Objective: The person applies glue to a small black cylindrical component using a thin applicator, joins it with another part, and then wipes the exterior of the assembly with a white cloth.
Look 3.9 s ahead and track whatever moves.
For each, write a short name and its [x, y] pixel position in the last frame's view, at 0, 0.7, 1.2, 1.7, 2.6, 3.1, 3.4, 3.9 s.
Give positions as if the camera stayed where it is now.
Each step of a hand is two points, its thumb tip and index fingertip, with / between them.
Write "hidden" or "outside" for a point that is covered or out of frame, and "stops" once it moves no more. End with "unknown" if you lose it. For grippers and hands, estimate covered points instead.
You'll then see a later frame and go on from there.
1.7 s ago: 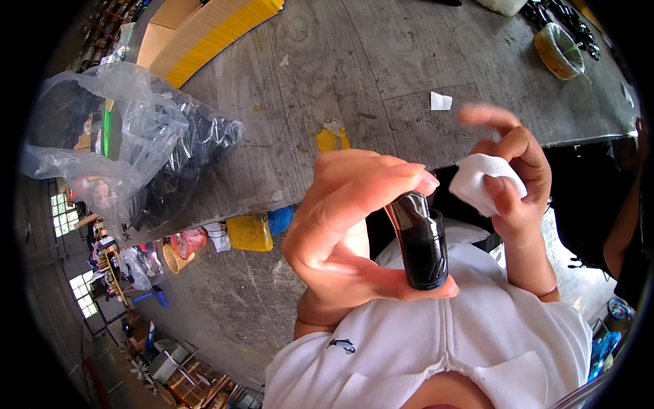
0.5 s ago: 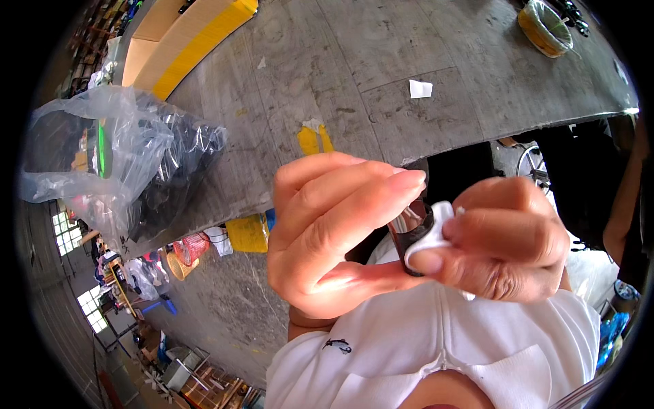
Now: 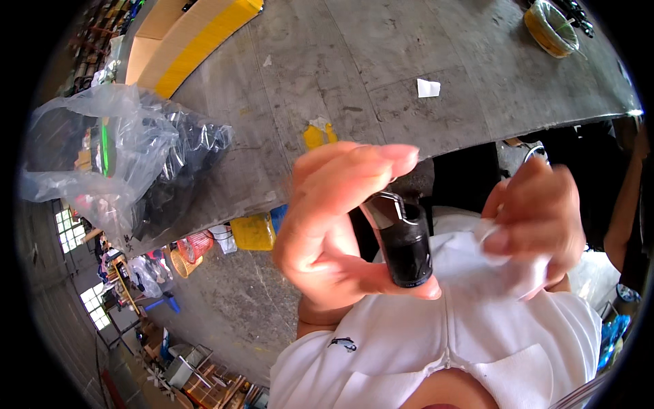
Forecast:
black cylindrical part with metal hood: [402, 240] [433, 224] [435, 231] [441, 244] [434, 238] [446, 205] [424, 233] [404, 237]
white cloth: [516, 264] [478, 242] [484, 243] [514, 178] [494, 242] [467, 223] [460, 225] [489, 161]
left hand: [446, 297]/[385, 164] [464, 258]/[434, 195] [463, 267]/[401, 208] [459, 299]/[397, 208] [462, 279]/[418, 215] [457, 248]/[432, 216] [426, 312]/[422, 218] [342, 318]/[405, 214]
right hand: [480, 269]/[484, 239] [464, 280]/[443, 233] [449, 296]/[497, 234] [488, 199]/[507, 167] [463, 307]/[487, 245] [428, 274]/[426, 223] [429, 237]/[424, 228] [488, 118]/[478, 145]

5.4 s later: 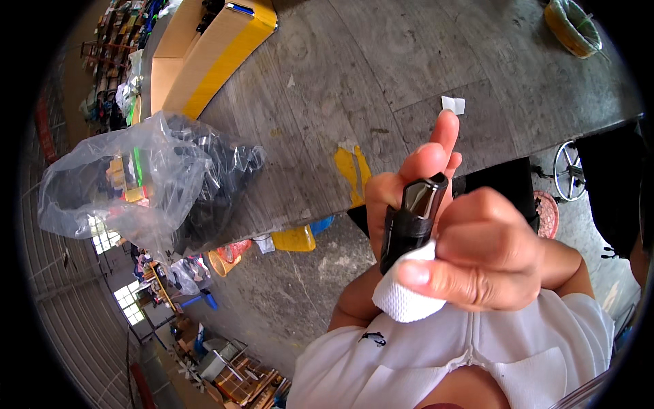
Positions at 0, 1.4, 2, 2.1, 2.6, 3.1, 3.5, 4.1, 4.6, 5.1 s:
black cylindrical part with metal hood: [412, 223] [209, 115] hidden hidden hidden hidden hidden hidden hidden hidden
white cloth: [407, 291] [497, 130] [495, 131] [492, 131] [481, 128] [478, 125] [486, 98] [376, 55] [383, 53] [396, 63]
left hand: [417, 200]/[424, 162] [228, 107]/[205, 90] [221, 21]/[220, 29] [232, 21]/[231, 27] [228, 25]/[227, 33] [228, 20]/[231, 22] [356, 34]/outside [340, 55]/[327, 20] [354, 47]/[349, 26] [384, 70]/[386, 49]
right hand: [400, 264]/[396, 247] [497, 132]/[508, 129] [495, 128]/[507, 129] [493, 130]/[504, 130] [487, 136]/[494, 130] [486, 135]/[493, 127] [492, 103]/[493, 83] [566, 155]/[575, 139] [479, 209]/[476, 200] [445, 165]/[444, 158]

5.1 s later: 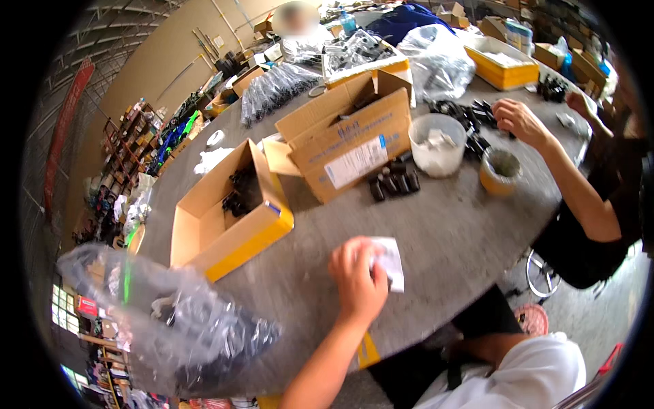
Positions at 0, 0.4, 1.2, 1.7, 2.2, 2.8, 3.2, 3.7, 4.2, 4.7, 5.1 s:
white cloth: [386, 261] [386, 263] [390, 259] [388, 258] [376, 249] [364, 255] [374, 252] [359, 250] stops
black cylindrical part with metal hood: [377, 191] [377, 191] [377, 191] [377, 191] [377, 191] [377, 191] [377, 191] [380, 194] [367, 201] [370, 184] [389, 194]
left hand: [377, 266]/[379, 252] [394, 280]/[391, 265] [384, 262]/[386, 251] [384, 254]/[380, 239] [365, 250]/[362, 242] [349, 258]/[344, 248] [360, 252]/[363, 241] [374, 197]/[377, 188] [369, 208]/[365, 194] [369, 192]/[369, 173] [391, 202]/[394, 179]
right hand: [429, 328]/[427, 322] [438, 330]/[436, 327] [432, 344]/[431, 341] [437, 344]/[436, 342] [438, 361]/[433, 357] [444, 276]/[435, 272] stops

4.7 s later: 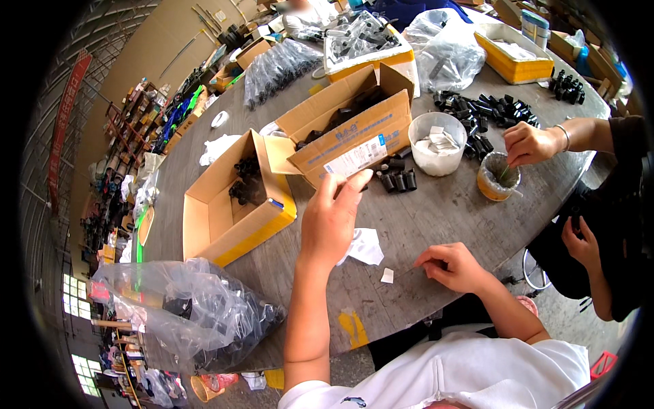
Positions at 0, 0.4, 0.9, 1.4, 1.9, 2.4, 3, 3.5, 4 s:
black cylindrical part with metal hood: [362, 188] [378, 201] [405, 216] [422, 227] [441, 243] [441, 244] [446, 248] [456, 252] [440, 247]
left hand: [360, 197]/[361, 179] [380, 208]/[383, 189] [409, 225]/[406, 203] [422, 238]/[420, 217] [438, 256]/[436, 237] [441, 257]/[438, 234] [438, 252]/[449, 236] [444, 258]/[453, 240] [438, 256]/[439, 234]
right hand: [431, 269]/[421, 265] [431, 269]/[422, 264] [431, 268]/[421, 264] [430, 267]/[423, 255] [437, 256]/[435, 232] [442, 252]/[441, 234] [457, 242]/[448, 251] [466, 244]/[473, 236] [514, 193]/[519, 188]

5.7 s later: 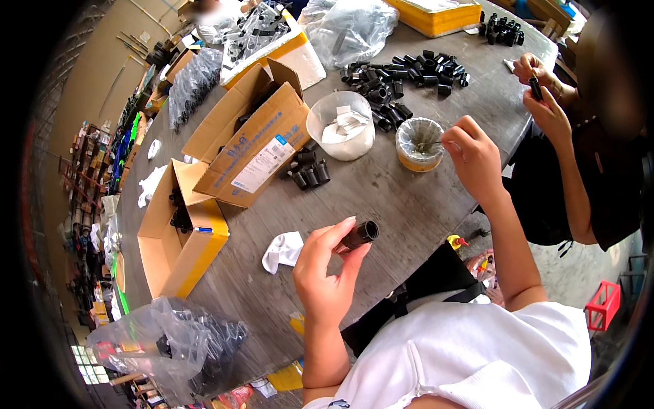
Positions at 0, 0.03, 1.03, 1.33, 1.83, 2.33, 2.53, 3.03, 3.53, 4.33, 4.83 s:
black cylindrical part with metal hood: [360, 234] [360, 236] [357, 225] [355, 225] [352, 227] [353, 226] [357, 222] [363, 212] [358, 221] [355, 237] [361, 251]
thin metal glue applicator: [436, 143] [434, 145] [444, 139] [439, 143] [435, 147] [440, 140] [441, 136] [438, 134] [426, 214] [399, 230] [408, 233]
left hand: [364, 242]/[349, 220] [364, 243]/[350, 221] [364, 244]/[351, 221] [359, 244]/[348, 222] [356, 244]/[344, 223] [356, 243]/[346, 224] [358, 238]/[355, 221] [351, 227]/[372, 212] [349, 240]/[368, 223] [335, 257]/[370, 233] [338, 255]/[380, 266]
right hand: [448, 144]/[452, 142] [446, 145]/[450, 143] [450, 139]/[453, 141] [448, 143]/[452, 142] [444, 145]/[450, 144] [449, 137]/[451, 144] [453, 133]/[453, 144] [451, 133]/[451, 139] [441, 223]/[452, 202] [423, 237]/[433, 221] [426, 237]/[436, 223]

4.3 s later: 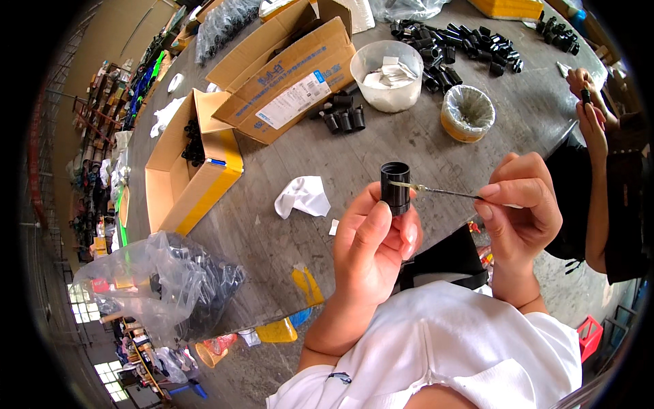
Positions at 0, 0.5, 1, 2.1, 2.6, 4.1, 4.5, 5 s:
black cylindrical part with metal hood: [395, 188] [401, 206] [384, 192] [388, 220] [390, 215] [349, 190] [275, 181] [250, 193]
thin metal glue applicator: [446, 191] [452, 198] [469, 188] [435, 211] [441, 212] [476, 122] [488, 129] [488, 129]
left hand: [370, 207]/[411, 188] [372, 205]/[420, 228] [379, 206]/[378, 194] [403, 216]/[365, 221] [405, 220]/[361, 217] [346, 204]/[338, 181] [275, 197]/[272, 180] [252, 211]/[254, 193]
right hand: [470, 206]/[486, 191] [470, 207]/[486, 195] [481, 196]/[494, 187] [455, 221]/[467, 210] [459, 222]/[473, 211] [489, 127]/[493, 122] [398, 155]/[406, 149] [326, 210]/[318, 200]

